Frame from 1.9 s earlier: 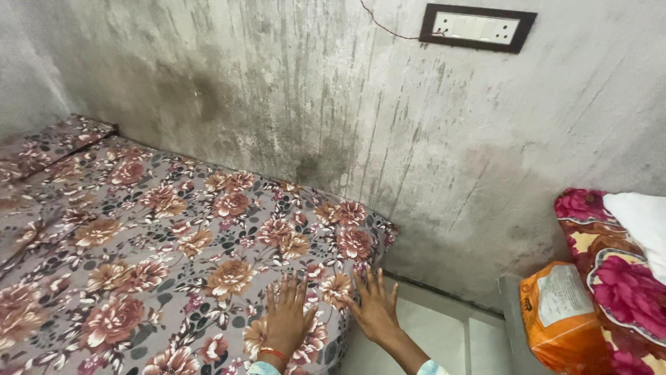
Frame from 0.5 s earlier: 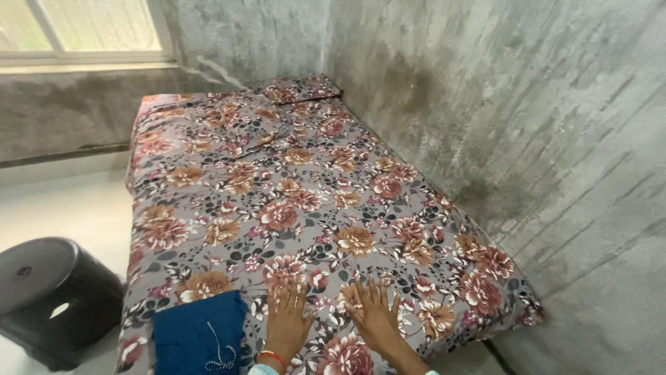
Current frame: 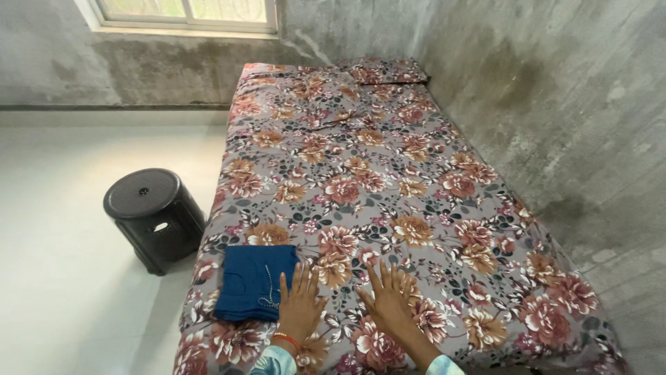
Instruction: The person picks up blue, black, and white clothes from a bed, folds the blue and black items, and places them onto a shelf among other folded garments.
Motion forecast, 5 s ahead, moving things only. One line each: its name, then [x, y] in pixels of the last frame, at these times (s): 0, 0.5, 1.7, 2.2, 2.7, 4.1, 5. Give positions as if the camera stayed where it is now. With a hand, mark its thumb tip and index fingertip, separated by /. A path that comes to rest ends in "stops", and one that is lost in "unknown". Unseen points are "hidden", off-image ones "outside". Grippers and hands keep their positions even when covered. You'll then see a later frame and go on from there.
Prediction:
left hand: [327, 298]/[315, 268] [267, 297]/[251, 268] [229, 290]/[220, 266] [237, 278]/[228, 256] [252, 274]/[244, 252] [242, 287]/[247, 266] [251, 287]/[257, 268]
right hand: [359, 291]/[370, 264] [303, 291]/[316, 264] [253, 294]/[272, 267] [254, 281]/[272, 258] [261, 274]/[279, 253] [239, 297]/[266, 287] [259, 328]/[271, 345]

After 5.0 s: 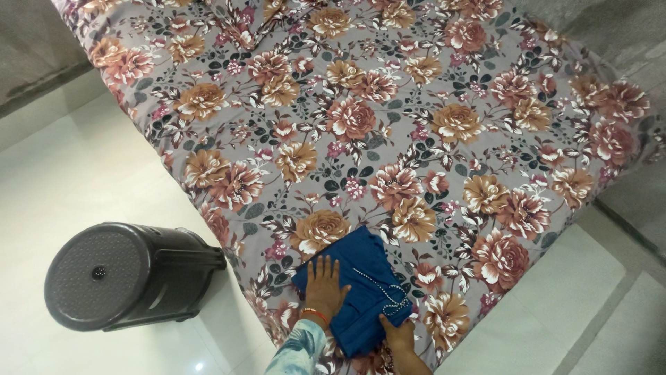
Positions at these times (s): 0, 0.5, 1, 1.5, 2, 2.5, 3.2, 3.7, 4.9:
folded blue drawstring pants: [354, 291] [354, 291] [355, 300] [361, 303] [359, 301] [368, 299] [443, 319] [543, 321] outside
left hand: [349, 285]/[335, 259] [347, 287]/[334, 259] [340, 288]/[330, 269] [349, 286]/[338, 281] [334, 274]/[331, 268] [339, 280]/[332, 262] [395, 294]/[380, 268] [479, 289]/[460, 263] [627, 233]/[605, 204]
right hand: [380, 314]/[397, 318] [370, 324]/[379, 321] [359, 322]/[378, 318] [377, 320]/[389, 309] [396, 293]/[417, 280] [402, 284]/[428, 255] [473, 293]/[472, 264] [561, 286]/[562, 255] outside

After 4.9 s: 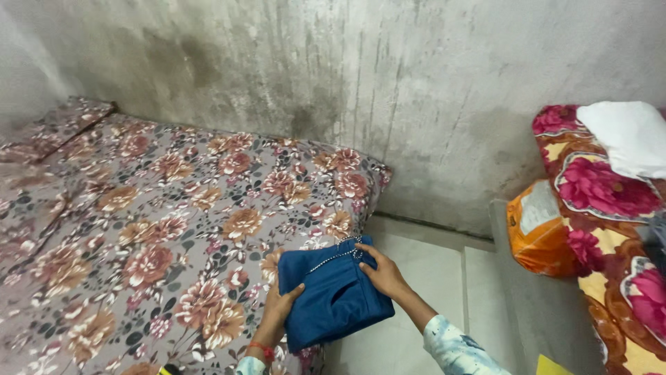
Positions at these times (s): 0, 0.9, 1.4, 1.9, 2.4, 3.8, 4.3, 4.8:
folded blue drawstring pants: [333, 292] [421, 276] [468, 309] [579, 351] outside outside outside outside
left hand: [303, 286]/[292, 271] [396, 254]/[396, 243] [444, 277]/[439, 257] [556, 306]/[557, 286] outside outside outside outside
right hand: [360, 265]/[358, 244] [463, 266]/[470, 246] [520, 312]/[534, 291] [656, 370]/outside outside outside outside outside

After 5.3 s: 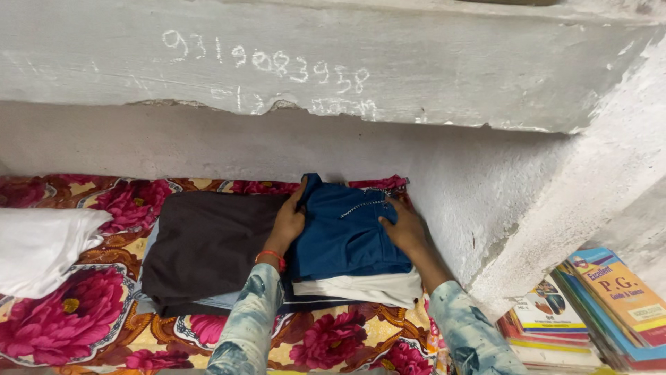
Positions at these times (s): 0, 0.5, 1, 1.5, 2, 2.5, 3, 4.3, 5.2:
left hand: [301, 209]/[305, 178] [316, 180]/[296, 178] [326, 194]/[303, 166] [342, 207]/[333, 186] [336, 231]/[324, 205] [335, 238]/[325, 210] [336, 254]/[328, 229] [329, 262]/[322, 234] [329, 304]/[308, 272]
right hand: [380, 219]/[388, 195] [388, 201]/[390, 200] [382, 198]/[397, 177] [369, 208]/[389, 188] [354, 220]/[374, 194] [354, 228]/[377, 203] [343, 242]/[364, 215] [344, 270]/[356, 241] [350, 272]/[362, 240]

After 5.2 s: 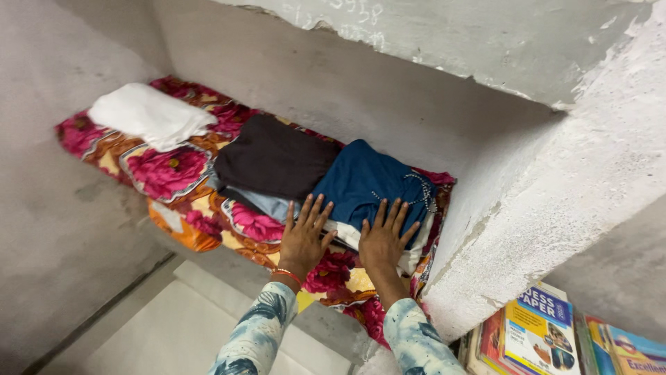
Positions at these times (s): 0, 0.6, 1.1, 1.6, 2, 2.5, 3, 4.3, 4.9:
left hand: [338, 232]/[332, 201] [296, 254]/[281, 224] [247, 268]/[233, 237] [153, 300]/[130, 272] [83, 332]/[54, 306] [20, 373]/outside outside outside outside
right hand: [366, 220]/[387, 199] [322, 242]/[333, 214] [273, 253]/[285, 223] [199, 276]/[211, 240] [145, 292]/[157, 255] [78, 323]/[91, 281] [31, 338]/[39, 294] outside outside

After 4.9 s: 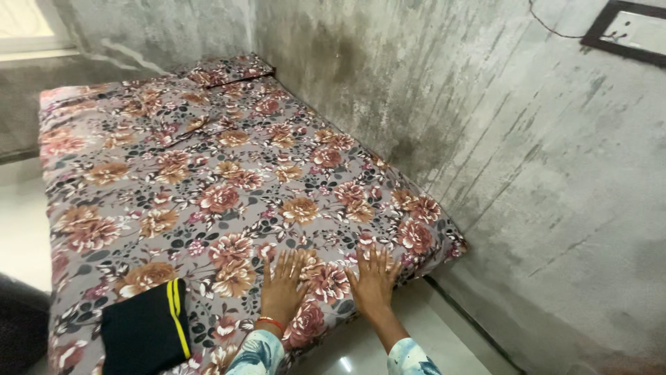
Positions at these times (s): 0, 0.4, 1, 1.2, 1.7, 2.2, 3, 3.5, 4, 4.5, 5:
folded black garment with yellow stripes: [146, 329] [146, 329] [146, 329] [146, 329] [146, 329] [146, 329] [146, 329] [146, 329] [146, 329] [146, 329] outside
left hand: [310, 282]/[301, 255] [283, 279]/[270, 254] [224, 274]/[214, 252] [212, 273]/[200, 250] [172, 274]/[158, 250] [147, 278]/[130, 257] [111, 311]/[86, 297] [83, 342]/[55, 335] [97, 353]/[66, 356] outside outside
right hand: [347, 269]/[360, 246] [314, 260]/[325, 235] [258, 253]/[268, 227] [246, 248]/[256, 223] [207, 246]/[217, 220] [174, 247]/[185, 222] [125, 276]/[129, 250] [92, 313]/[95, 284] [92, 327]/[85, 302] [108, 359]/[100, 339] [133, 356]/[122, 336]

